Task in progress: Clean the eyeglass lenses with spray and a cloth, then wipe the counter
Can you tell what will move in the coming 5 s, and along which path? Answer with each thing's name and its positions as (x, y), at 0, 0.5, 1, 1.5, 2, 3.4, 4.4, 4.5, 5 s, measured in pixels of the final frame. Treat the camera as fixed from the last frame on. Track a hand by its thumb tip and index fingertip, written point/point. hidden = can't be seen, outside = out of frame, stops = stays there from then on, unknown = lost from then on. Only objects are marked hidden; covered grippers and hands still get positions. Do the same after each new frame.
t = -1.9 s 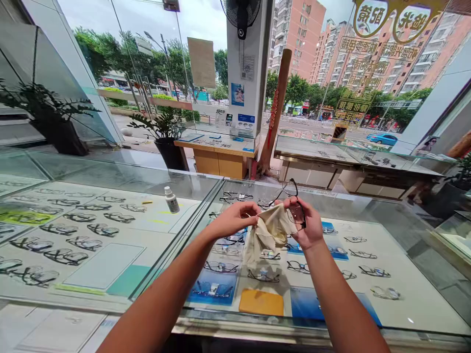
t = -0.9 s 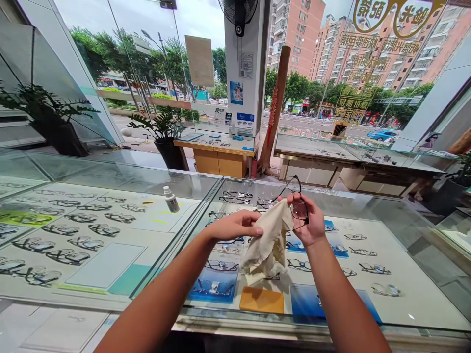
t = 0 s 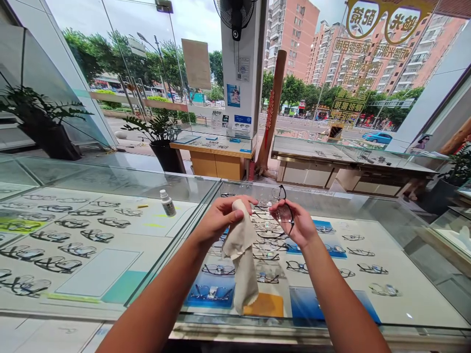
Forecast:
black-framed eyeglasses: (283, 212) (286, 208) (277, 212) (278, 210) (272, 215) (264, 222) stops
beige cleaning cloth: (242, 250) (253, 224) (255, 229) (254, 222) (240, 222) (250, 221) (253, 220) (254, 221) (263, 208)
left hand: (245, 214)/(249, 216) (256, 212)/(253, 214) (260, 214)/(257, 220) (254, 199)/(252, 205) (257, 204)/(253, 207) (258, 206)/(250, 202) (259, 205)/(245, 207) (260, 204)/(254, 212) (262, 210)/(264, 211)
right hand: (284, 201)/(282, 205) (287, 202)/(281, 208) (274, 210)/(269, 218) (277, 209)/(270, 217) (269, 213)/(263, 223) (261, 222)/(255, 233) stops

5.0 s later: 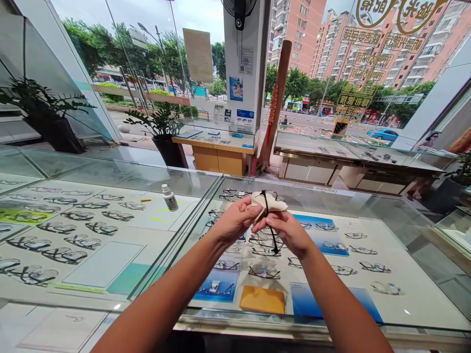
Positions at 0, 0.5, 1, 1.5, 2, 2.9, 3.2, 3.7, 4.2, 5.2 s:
black-framed eyeglasses: (269, 221) (269, 218) (263, 218) (261, 219) (263, 217) (274, 211) (267, 223) (257, 218) (265, 213) (266, 216)
beige cleaning cloth: (266, 205) (264, 204) (261, 207) (258, 206) (258, 206) (246, 208) (238, 248) (256, 251) (260, 233) (261, 235)
left hand: (266, 207)/(267, 208) (267, 208)/(266, 206) (258, 195)/(262, 211) (258, 196)/(260, 207) (258, 197)/(262, 206) (245, 190)/(251, 203) (253, 214)/(246, 229) (259, 220)/(259, 227) (264, 213)/(265, 221) (275, 215)/(268, 222)
right hand: (264, 220)/(260, 231) (265, 215)/(263, 228) (259, 218)/(255, 229) (258, 218)/(253, 227) (261, 217)/(255, 225) (271, 214)/(267, 225) (270, 234)/(270, 243) (276, 219)/(261, 213) (269, 207)/(268, 207) (272, 209)/(270, 210)

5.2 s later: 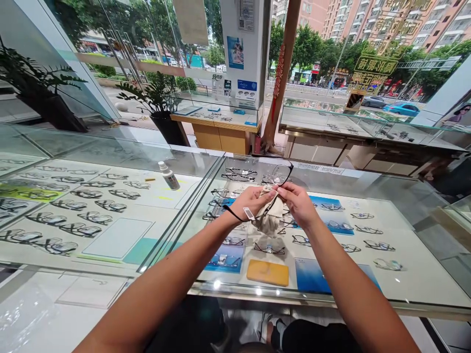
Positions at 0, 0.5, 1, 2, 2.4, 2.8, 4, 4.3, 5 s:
black-framed eyeglasses: (271, 196) (271, 194) (271, 190) (274, 203) (276, 204) (272, 207) (270, 205) stops
beige cleaning cloth: (266, 216) (269, 217) (271, 217) (266, 208) (264, 206) (262, 212) (263, 207) stops
left hand: (281, 195)/(273, 202) (281, 196)/(277, 194) (278, 195)/(276, 199) (268, 182)/(266, 196) (270, 188)/(267, 195) (274, 198)/(268, 198) (269, 182)/(264, 195) (267, 180)/(266, 187) (266, 180)/(264, 187)
right hand: (278, 189)/(275, 190) (277, 188)/(276, 189) (278, 188)/(276, 191) (273, 195)/(271, 200) (273, 197)/(272, 203) (270, 200)/(271, 206) (269, 199)/(268, 205) (272, 195)/(268, 200) (269, 198)/(267, 203)

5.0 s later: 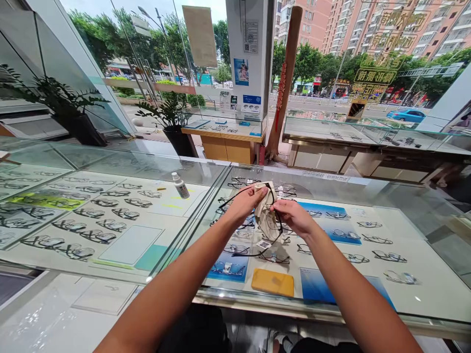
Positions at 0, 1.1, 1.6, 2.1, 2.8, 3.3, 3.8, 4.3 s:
left hand: (270, 188)/(268, 195) (276, 203)/(270, 197) (273, 192)/(267, 200) (274, 203)/(267, 201) (275, 199)/(264, 201) (274, 200)/(267, 199) (272, 196)/(263, 201) (271, 190)/(260, 200)

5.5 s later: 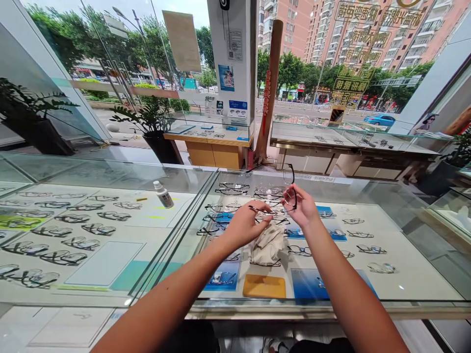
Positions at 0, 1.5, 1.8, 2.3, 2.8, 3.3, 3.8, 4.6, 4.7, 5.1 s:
black-framed eyeglasses: (286, 200) (262, 179) (261, 181) (274, 128) (269, 132) (272, 134) (273, 134) (280, 135) stops
left hand: (271, 217)/(273, 214) (235, 179)/(234, 184) (234, 179)/(234, 185) (227, 125)/(225, 120) (224, 128)/(222, 120) (228, 132)/(229, 124) (231, 132)/(231, 124) (233, 137)/(234, 130) stops
right hand: (292, 184)/(293, 187) (288, 186)/(291, 176) (286, 187)/(282, 182) (319, 143)/(322, 129) (316, 141)/(314, 132) (321, 138)/(315, 133) (323, 138)/(316, 129) (327, 138)/(325, 127) stops

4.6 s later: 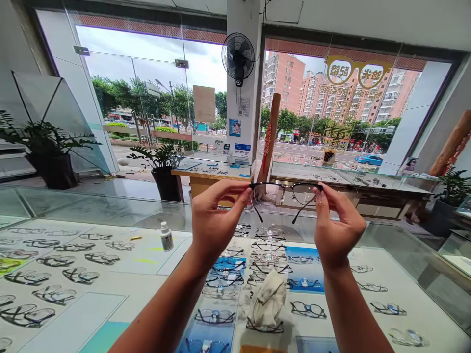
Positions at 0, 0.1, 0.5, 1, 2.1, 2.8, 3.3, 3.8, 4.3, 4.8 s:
black-framed eyeglasses: (286, 191) (285, 191) (286, 191) (286, 190) (286, 190) (286, 192) (281, 192) (277, 193) (264, 209) (270, 210)
left hand: (251, 192)/(252, 187) (251, 193)/(251, 187) (250, 193)/(251, 186) (251, 190)/(252, 185) (251, 189)/(250, 185) (249, 190)/(253, 184) (246, 188)/(252, 185) (244, 187)/(249, 183) (251, 200)/(260, 199) (267, 201)/(263, 193)
right hand: (322, 194)/(319, 185) (322, 194)/(320, 185) (323, 194)/(320, 186) (325, 196)/(323, 187) (323, 193)/(321, 186) (325, 190)/(319, 186) (319, 187)/(308, 186) (311, 189)/(302, 189) (275, 219)/(275, 223) (275, 219)/(274, 221)

